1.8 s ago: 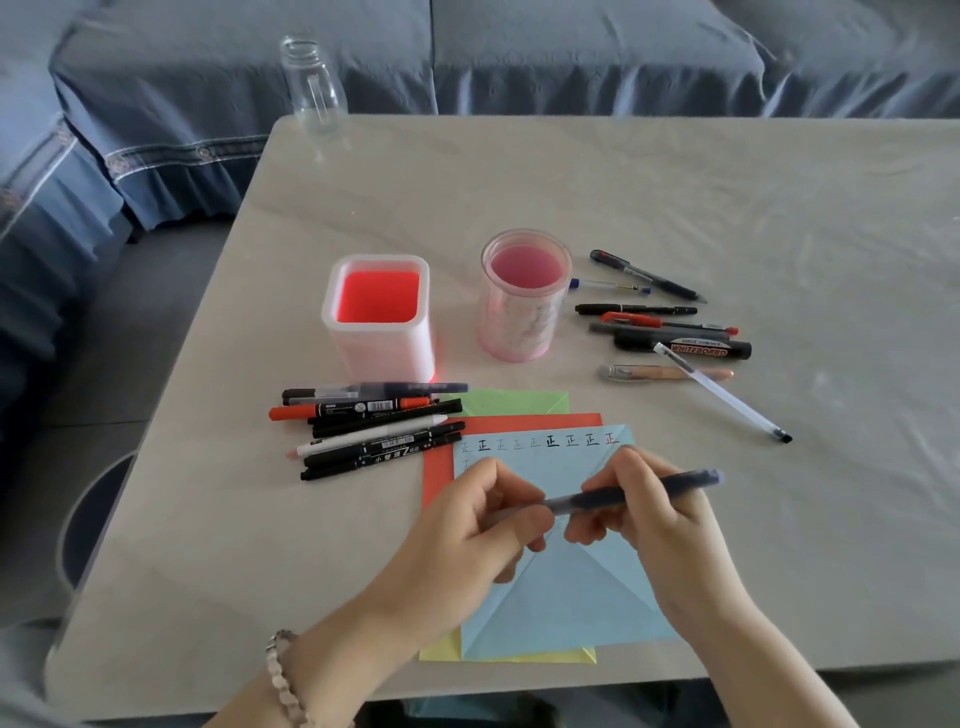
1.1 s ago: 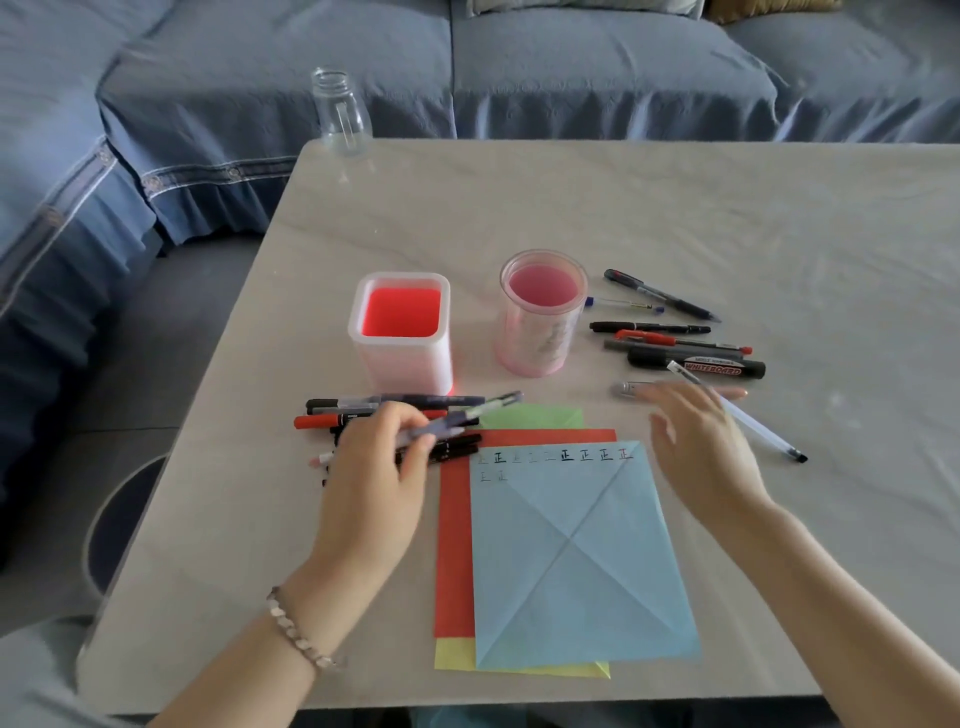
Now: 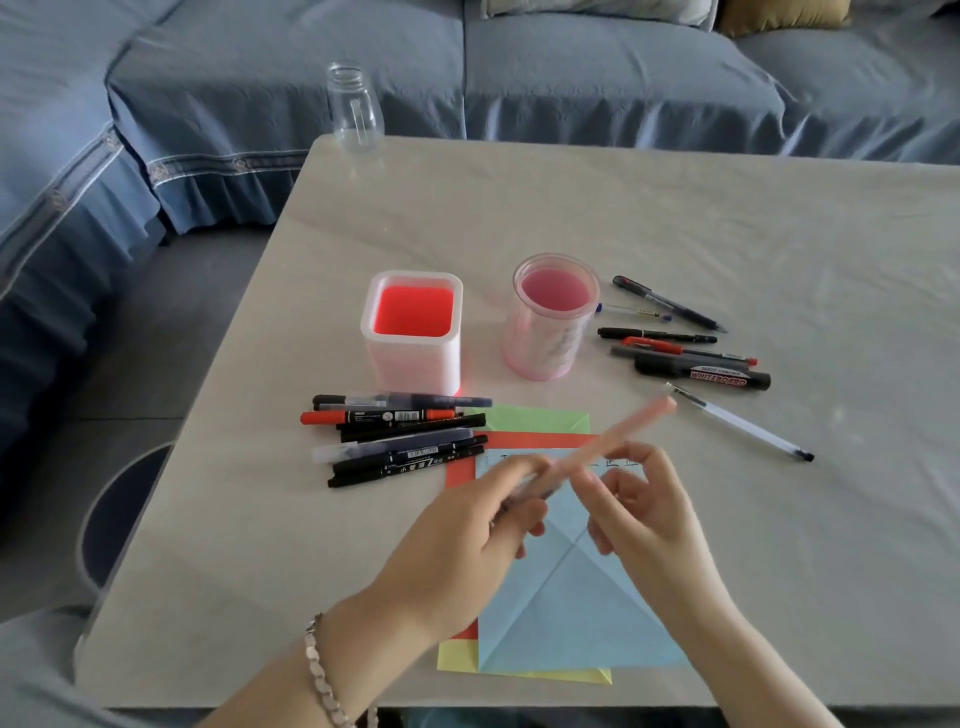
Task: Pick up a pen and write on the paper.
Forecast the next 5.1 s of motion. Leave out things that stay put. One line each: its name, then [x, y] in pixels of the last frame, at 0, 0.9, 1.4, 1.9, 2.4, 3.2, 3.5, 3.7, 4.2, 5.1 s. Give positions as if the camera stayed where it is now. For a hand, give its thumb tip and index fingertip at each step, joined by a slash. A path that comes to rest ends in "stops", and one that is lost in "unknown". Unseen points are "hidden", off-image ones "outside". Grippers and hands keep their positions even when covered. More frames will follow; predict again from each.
peach fountain pen: [593, 450] [609, 506] [656, 478] [632, 471] [591, 458] [582, 460] [588, 460] [583, 460] [586, 460] [595, 460]
translucent fountain pen cap: [533, 488] [524, 535] [437, 495] [413, 485] stops
left hand: [547, 497]/[574, 482] [562, 553]/[557, 536] [427, 515]/[429, 476] [539, 586]/[550, 538] [536, 577]/[542, 539] stops
right hand: [568, 468]/[586, 467] [542, 482]/[587, 515] [622, 445]/[604, 473] [584, 433]/[566, 447] [552, 431]/[550, 462] [540, 436]/[556, 480] [547, 441]/[562, 482] [546, 446]/[564, 484] [546, 444]/[566, 484] [557, 445]/[573, 483]

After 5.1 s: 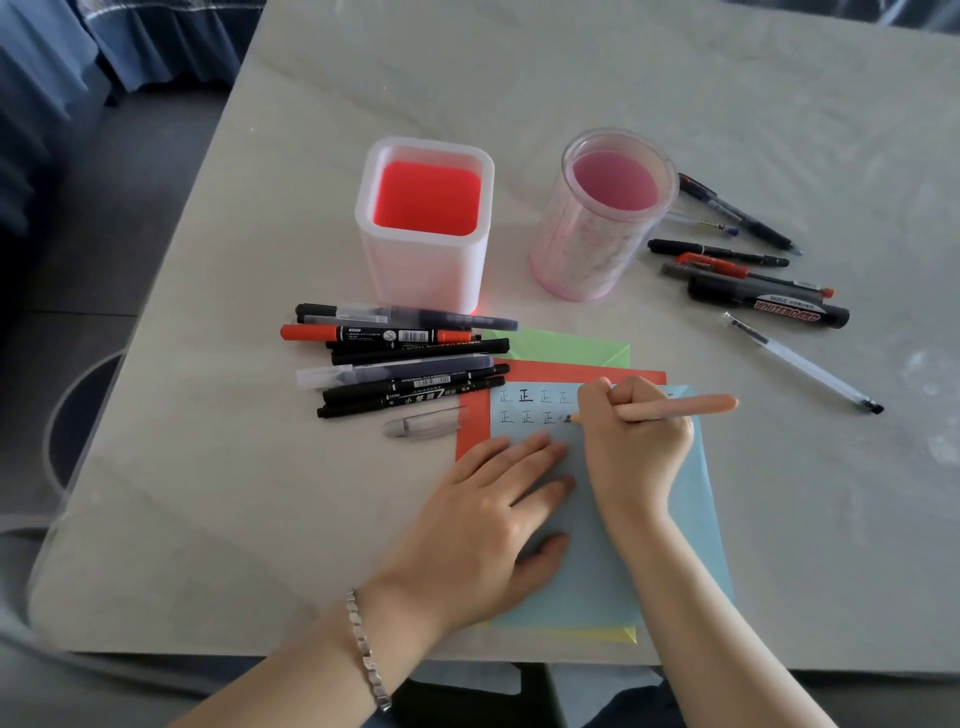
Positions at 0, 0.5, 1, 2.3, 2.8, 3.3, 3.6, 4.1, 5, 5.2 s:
peach fountain pen: [654, 410] [703, 432] [731, 477] [764, 488] [800, 490] [643, 438] [520, 366] [433, 333] [420, 338] [420, 338]
translucent fountain pen cap: [425, 425] [425, 425] [457, 434] [657, 510] [703, 494] [572, 454] [456, 396] [383, 339] [360, 341] [360, 341]
white gel pen with black ends: [802, 363] [802, 363] [802, 363] [802, 363] [802, 363] [802, 363] [800, 365] [706, 424] [665, 430] [689, 433]
small clear pen cap: [741, 326] [741, 326] [741, 326] [741, 326] [741, 326] [741, 326] [742, 331] [645, 398] [554, 481] hidden
left hand: [559, 529]/[564, 482] [509, 484]/[533, 457] [453, 444]/[465, 425] [751, 505]/[681, 504] [784, 509]/[738, 487] [615, 438]/[602, 451] [476, 382]/[491, 380] [384, 352]/[386, 319] [582, 482]/[605, 504] [613, 475]/[609, 485]
right hand: [597, 383]/[614, 430] [636, 382]/[636, 425] [655, 421]/[660, 471] [727, 440]/[746, 510] [774, 441]/[795, 517] [672, 402]/[645, 464] [775, 367]/[756, 326] [675, 417]/[651, 393] [592, 434]/[590, 490] [596, 434]/[612, 499]

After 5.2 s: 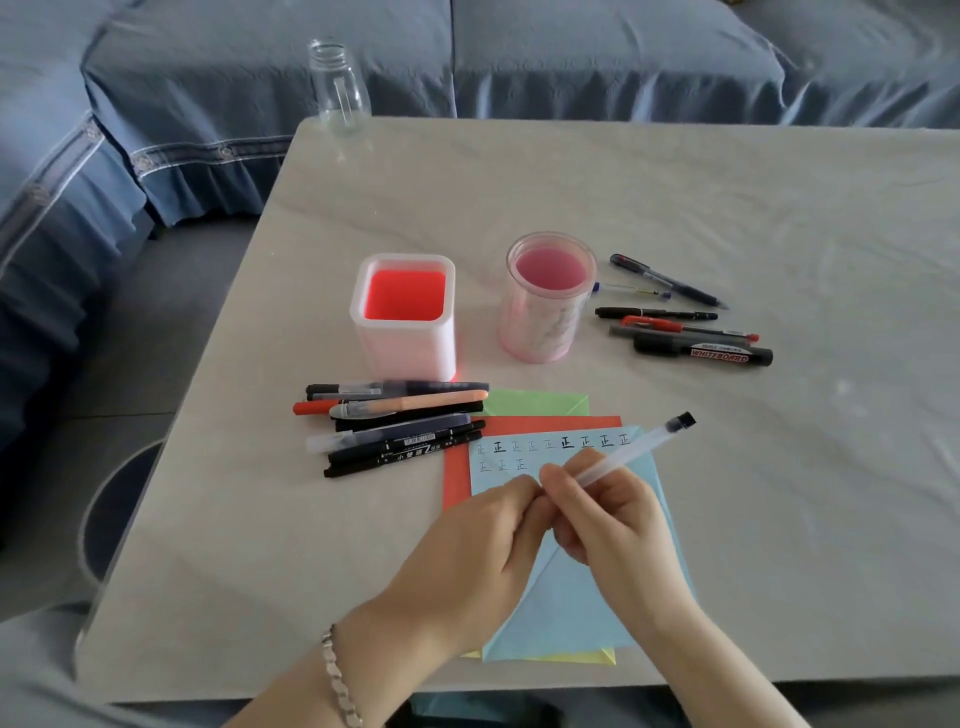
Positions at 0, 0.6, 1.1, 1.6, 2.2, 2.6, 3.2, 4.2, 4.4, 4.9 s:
white gel pen with black ends: [618, 456] [651, 466] [658, 468] [611, 432] [604, 444] [610, 443] [625, 458] [686, 486] [676, 482] [624, 480]
small clear pen cap: hidden hidden hidden [443, 482] [443, 482] [443, 482] [443, 482] hidden hidden [487, 485]
left hand: [555, 492]/[564, 509] [468, 474]/[480, 469] [486, 526]/[508, 473] [552, 589]/[562, 530] [553, 588]/[561, 528] [553, 586]/[561, 529] [552, 585]/[559, 529] [423, 499]/[435, 463] [417, 488]/[426, 482] [474, 493]/[483, 480]
right hand: [544, 464]/[556, 513] [599, 450]/[592, 492] [603, 446]/[581, 458] [568, 399]/[571, 452] [564, 421]/[573, 468] [570, 420]/[580, 467] [574, 431]/[594, 479] [605, 455]/[612, 493] [596, 447]/[598, 488] [595, 435]/[544, 477]

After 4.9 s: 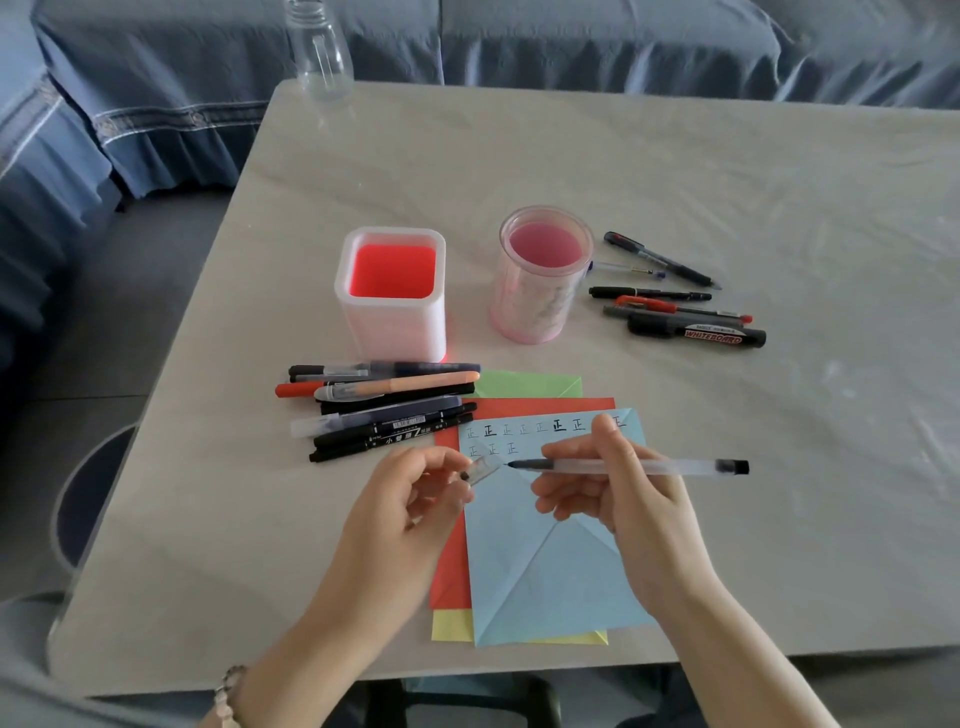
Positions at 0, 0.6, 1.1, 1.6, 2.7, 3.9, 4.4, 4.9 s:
white gel pen with black ends: [630, 467] [633, 470] [625, 483] [589, 381] hidden hidden hidden hidden
small clear pen cap: [480, 470] [493, 478] [512, 489] [467, 394] hidden hidden hidden hidden
black whiteboard marker: [698, 330] [698, 330] [698, 330] [698, 330] hidden [694, 358] [655, 434] [659, 424]
black marker cap: [651, 324] [651, 324] [651, 324] [651, 324] hidden [654, 346] [623, 379] [580, 426]
left hand: [466, 478]/[476, 465] [486, 483]/[494, 471] [513, 496]/[525, 483] [466, 401]/[472, 387] [15, 413]/[0, 386] [529, 500]/[516, 453] [635, 437]/[624, 409] [620, 466]/[637, 414]
right hand: [594, 418]/[540, 461] [598, 423]/[542, 463] [589, 434]/[546, 483] [548, 337]/[503, 399] [324, 441]/[305, 447] [680, 355]/[677, 342] [648, 435]/[639, 421] [576, 416]/[630, 452]

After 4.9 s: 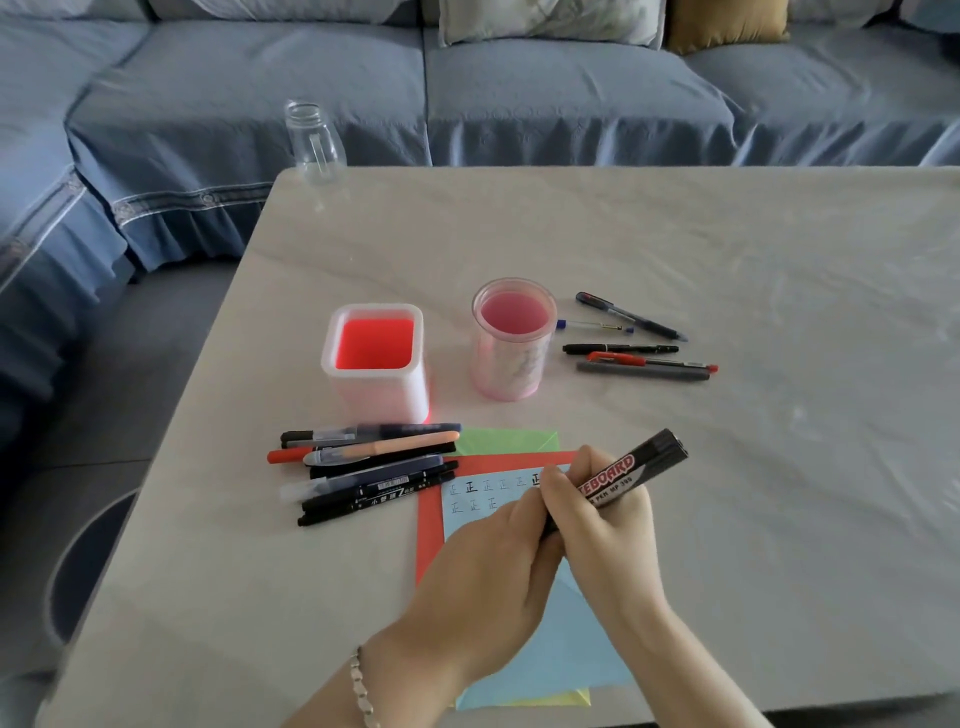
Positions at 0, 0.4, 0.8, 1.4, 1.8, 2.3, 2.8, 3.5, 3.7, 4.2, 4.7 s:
black whiteboard marker: [607, 482] [611, 494] [650, 490] [638, 481] [581, 476] [584, 484] [587, 483] stops
black marker cap: [552, 480] [500, 538] [380, 524] [373, 537] stops
left hand: [575, 523]/[595, 471] [538, 523]/[528, 498] [382, 533]/[378, 492] [521, 616]/[532, 562] stops
right hand: [541, 474]/[587, 508] [551, 482]/[590, 512] [595, 472]/[619, 499] [563, 446]/[572, 468] [523, 462]/[534, 483] [528, 464]/[540, 493] [533, 463]/[543, 493] [531, 473]/[545, 496] [533, 473]/[545, 497] [532, 477]/[545, 500] [543, 476]/[554, 500]

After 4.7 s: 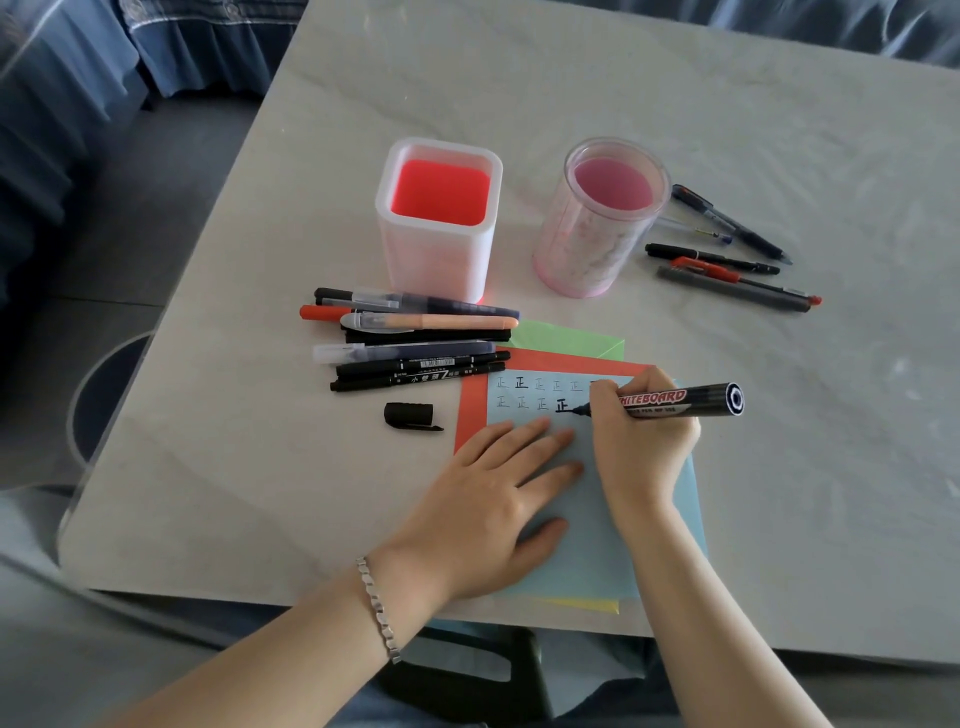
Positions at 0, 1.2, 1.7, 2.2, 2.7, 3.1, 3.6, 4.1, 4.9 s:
black whiteboard marker: [660, 402] [702, 442] [725, 460] [722, 471] [739, 434] [513, 360] [422, 304] [413, 296] [413, 296]
black marker cap: [411, 416] [482, 439] [532, 460] [595, 473] [637, 432] [457, 382] [368, 307] [349, 293] [349, 293]
slim gray pen: [734, 288] [734, 288] [734, 288] [734, 288] [734, 288] [716, 286] [715, 297] [705, 315] [684, 421]
left hand: [561, 515]/[573, 467] [500, 443]/[497, 421] [554, 465]/[557, 442] [633, 468]/[611, 469] [652, 426]/[636, 426] [464, 380]/[467, 370] [362, 325]/[358, 307] [475, 352]/[481, 311] [611, 447]/[599, 463]
right hand: [609, 384]/[618, 411] [660, 394]/[636, 417] [706, 405]/[640, 440] [680, 432]/[655, 467] [664, 403]/[641, 439] [746, 295]/[723, 264] [724, 314]/[725, 277] [714, 320]/[704, 304] [590, 407]/[640, 443]

